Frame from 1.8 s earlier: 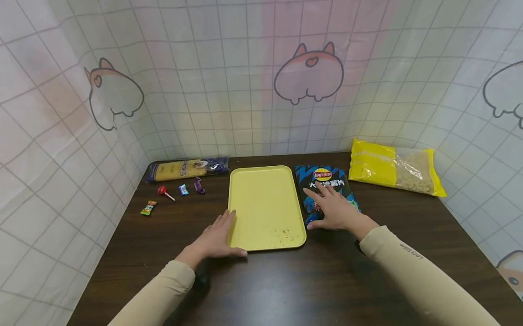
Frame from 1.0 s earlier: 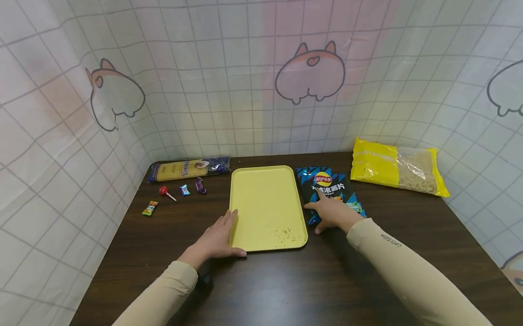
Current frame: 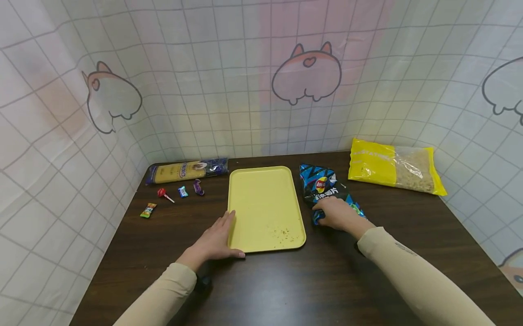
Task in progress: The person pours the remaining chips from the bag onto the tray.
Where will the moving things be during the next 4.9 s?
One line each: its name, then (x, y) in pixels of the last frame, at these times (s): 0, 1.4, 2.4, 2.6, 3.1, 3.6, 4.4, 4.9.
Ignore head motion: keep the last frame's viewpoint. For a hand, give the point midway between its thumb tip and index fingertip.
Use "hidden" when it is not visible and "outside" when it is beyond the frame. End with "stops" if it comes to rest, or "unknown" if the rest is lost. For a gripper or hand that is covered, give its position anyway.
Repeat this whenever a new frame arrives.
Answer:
blue Lay's chip bag: (328, 193) (328, 191) (297, 191) (297, 192) (297, 193) (299, 195) (297, 192) (294, 183)
right hand: (312, 214) (333, 207) (311, 205) (310, 203) (308, 200) (308, 197) (304, 188) (300, 177)

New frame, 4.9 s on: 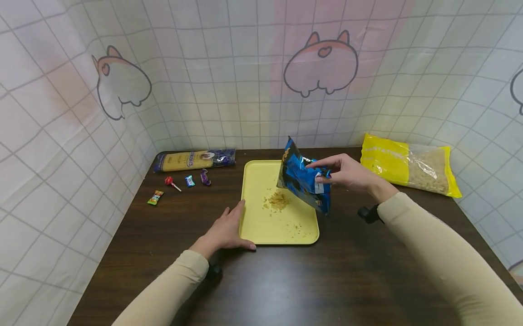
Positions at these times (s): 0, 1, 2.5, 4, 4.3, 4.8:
right hand: (309, 173) (310, 170) (307, 163) (302, 167) (299, 172) (300, 163)

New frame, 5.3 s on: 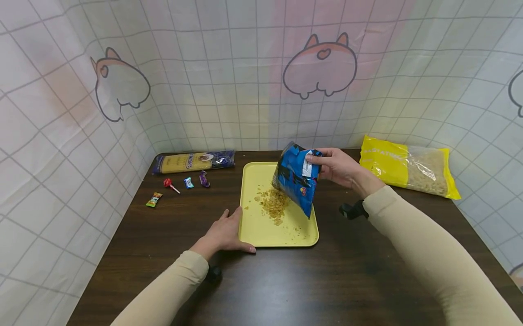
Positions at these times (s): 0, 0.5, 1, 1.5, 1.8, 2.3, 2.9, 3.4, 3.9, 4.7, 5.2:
blue Lay's chip bag: (297, 177) (299, 179) (297, 178) (298, 173) (298, 168) (298, 178) (300, 189) (302, 190) (301, 188) (295, 170) (295, 163)
right hand: (302, 158) (306, 158) (305, 158) (302, 152) (302, 151) (304, 161) (304, 170) (306, 172) (305, 169) (299, 150) (302, 141)

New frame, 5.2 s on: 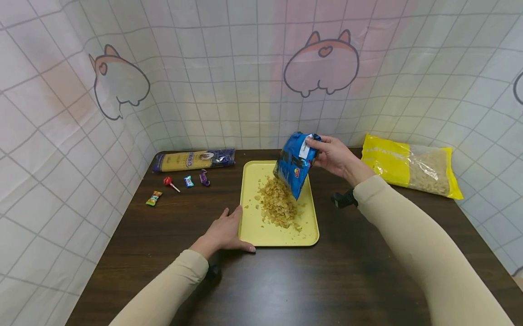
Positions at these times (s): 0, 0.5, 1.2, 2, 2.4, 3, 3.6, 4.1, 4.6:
blue Lay's chip bag: (296, 162) (297, 159) (298, 176) (297, 185) (298, 173) (292, 163) (293, 162) (296, 171) (299, 172)
right hand: (302, 140) (304, 138) (304, 152) (302, 158) (303, 147) (301, 138) (303, 136) (303, 146) (307, 149)

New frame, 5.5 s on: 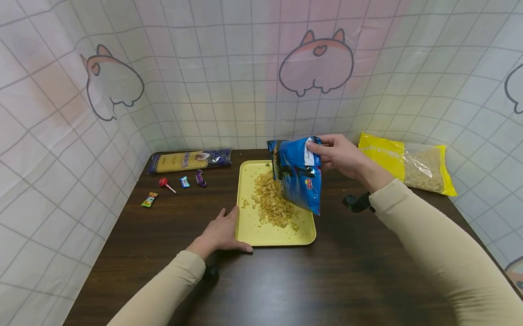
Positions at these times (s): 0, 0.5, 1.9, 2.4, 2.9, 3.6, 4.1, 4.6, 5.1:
blue Lay's chip bag: (297, 172) (297, 171) (296, 164) (290, 159) (295, 161) (294, 164) (298, 168) (300, 171) (299, 172)
right hand: (304, 146) (307, 145) (309, 137) (307, 140) (309, 148) (308, 149) (311, 146) stops

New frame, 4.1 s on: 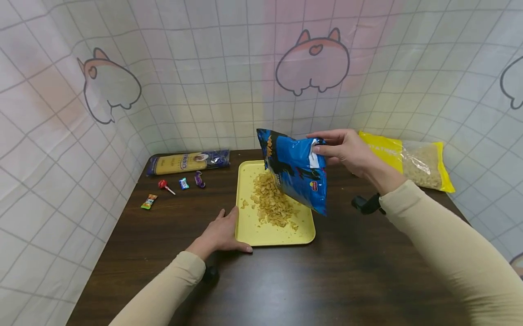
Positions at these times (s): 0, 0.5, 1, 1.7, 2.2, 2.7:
blue Lay's chip bag: (295, 168) (297, 171) (297, 172) (299, 176) (324, 163) (340, 179)
right hand: (308, 146) (307, 144) (308, 144) (309, 145) (337, 143) (332, 199)

